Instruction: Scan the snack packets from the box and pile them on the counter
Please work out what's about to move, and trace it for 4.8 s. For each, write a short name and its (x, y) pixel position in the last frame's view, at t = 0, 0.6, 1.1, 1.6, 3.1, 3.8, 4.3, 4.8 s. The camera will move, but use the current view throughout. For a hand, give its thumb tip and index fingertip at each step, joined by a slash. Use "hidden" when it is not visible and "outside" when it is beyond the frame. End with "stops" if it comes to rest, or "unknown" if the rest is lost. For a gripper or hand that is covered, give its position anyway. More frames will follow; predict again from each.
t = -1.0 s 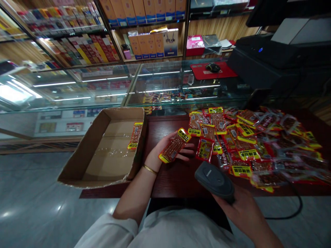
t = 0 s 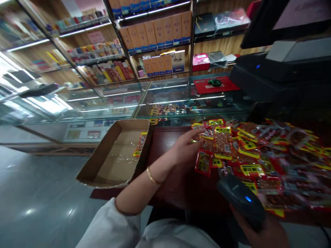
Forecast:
black handheld barcode scanner: (241, 199) (214, 193) (221, 193) (220, 192) (202, 183) (195, 168) (194, 172) (194, 172)
yellow-edged snack packet: (140, 144) (158, 148) (176, 153) (178, 162) (170, 150) (185, 151) (197, 143) (204, 138)
bunch of yellow-edged snack packets: (215, 136) (215, 136) (215, 136) (215, 136) (215, 136) (215, 136) (215, 136) (222, 139)
right hand: (233, 209)/(233, 205) (212, 206)/(211, 201) (215, 203)/(214, 196) (216, 204)/(215, 196) (203, 192)/(204, 182) (188, 171)/(192, 161) (248, 143)/(267, 125) (239, 142)/(244, 129)

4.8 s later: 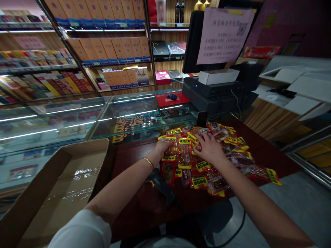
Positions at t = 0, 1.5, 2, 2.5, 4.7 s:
black handheld barcode scanner: (161, 186) hidden hidden (153, 182) (159, 188)
bunch of yellow-edged snack packets: (186, 145) (152, 129) (64, 183) (82, 174) (82, 174)
bunch of mixed red snack packets: hidden hidden (187, 170) (187, 170) (207, 157)
left hand: (176, 142)/(172, 141) (140, 126)/(140, 122) (50, 181)/(51, 175) (87, 191)/(89, 178) (210, 144)/(197, 141)
right hand: (194, 147)/(196, 135) (146, 130)/(139, 125) (56, 182)/(47, 180) (144, 181)/(141, 172) (211, 147)/(214, 139)

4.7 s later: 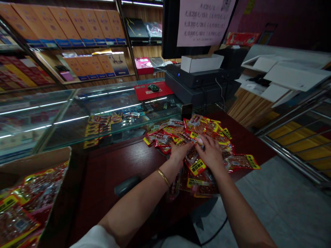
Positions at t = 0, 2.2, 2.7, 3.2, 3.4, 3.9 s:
bunch of mixed red snack packets: (192, 156) outside (21, 211) stops
small red and yellow snack packet: hidden (79, 183) (98, 165) hidden hidden hidden
bunch of small red snack packets: hidden (160, 145) (160, 145) (160, 145) (151, 144) (156, 149)
right hand: (197, 144)/(199, 135) outside/(16, 204) (108, 170)/(111, 161) (89, 160)/(93, 149) (142, 149)/(142, 130) (151, 152)/(150, 136)

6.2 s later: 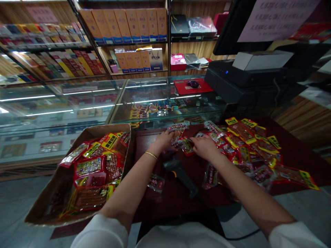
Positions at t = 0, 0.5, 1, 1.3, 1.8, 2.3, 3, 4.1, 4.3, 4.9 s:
handful of yellow and clear snack packets: (177, 135) (176, 134) (166, 129) (97, 146) (95, 176) hidden hidden hidden hidden hidden
handful of clear and red snack packets: hidden (191, 144) (186, 141) (184, 143) (178, 130) (92, 172) (109, 146) (109, 146) (109, 146) hidden
bunch of clear and yellow snack packets: hidden hidden hidden hidden hidden (235, 173) (235, 173) (231, 159) (228, 154) (119, 144)
left hand: (176, 152)/(175, 132) (176, 145)/(173, 136) (169, 140)/(168, 137) (99, 165)/(99, 159) (39, 189)/(43, 184) (51, 190)/(50, 175) unknown
right hand: (191, 146)/(191, 140) (181, 130)/(182, 125) (185, 140)/(189, 140) (182, 144)/(186, 140) (171, 128)/(174, 124) (88, 164)/(94, 154) (211, 165)/(210, 153) (245, 164)/(239, 154) (240, 160)/(237, 149) (116, 156)/(108, 138)

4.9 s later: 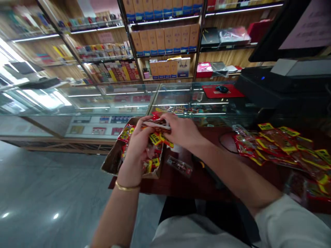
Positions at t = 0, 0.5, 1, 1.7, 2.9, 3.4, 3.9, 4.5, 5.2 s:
bunch of clear and yellow snack packets: (158, 130) (142, 132) (155, 131) hidden hidden hidden hidden hidden hidden
large bunch of red and yellow snack packets: (284, 148) (284, 148) (284, 148) (278, 145) (286, 149) (308, 139) (204, 103) (145, 141) (142, 144)
left hand: (156, 127)/(153, 117) (137, 126)/(139, 122) (165, 121)/(165, 118) (279, 144)/(253, 127) (285, 149)/(278, 136) (304, 138)/(301, 121) (198, 113)/(194, 97) (137, 152)/(135, 139) (132, 126)/(131, 124)
right hand: (164, 132)/(160, 119) (140, 145)/(145, 121) (186, 139)/(186, 121) (289, 140)/(297, 141) unknown

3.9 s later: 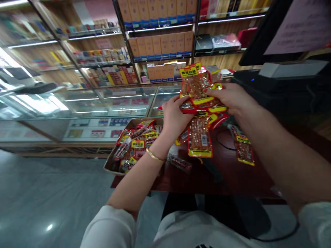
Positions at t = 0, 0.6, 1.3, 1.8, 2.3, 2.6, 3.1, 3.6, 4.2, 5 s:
large bunch of red and yellow snack packets: (200, 103) (145, 142) (142, 145) (143, 148) (136, 132) stops
few yellow-edged and clear snack packets: (242, 145) (242, 145) (242, 145) (242, 145) (242, 145) (244, 141) (238, 138) (237, 142) (231, 137) (238, 141)
few red and clear snack packets: hidden hidden hidden (285, 166) (305, 167) (297, 171) (282, 158) (285, 157) (291, 151) (279, 164)
left hand: (195, 111)/(190, 97) (138, 151)/(136, 139) (133, 126)/(132, 125) (140, 128)/(139, 126) unknown
right hand: (203, 90)/(202, 91) (146, 132)/(150, 124) (142, 166)/(141, 162) (143, 176)/(142, 171) (297, 166)/(317, 165) (286, 164)/(319, 170) (274, 159)/(279, 151) (280, 174)/(290, 165) (322, 156)/(311, 156) (262, 147)/(279, 147)

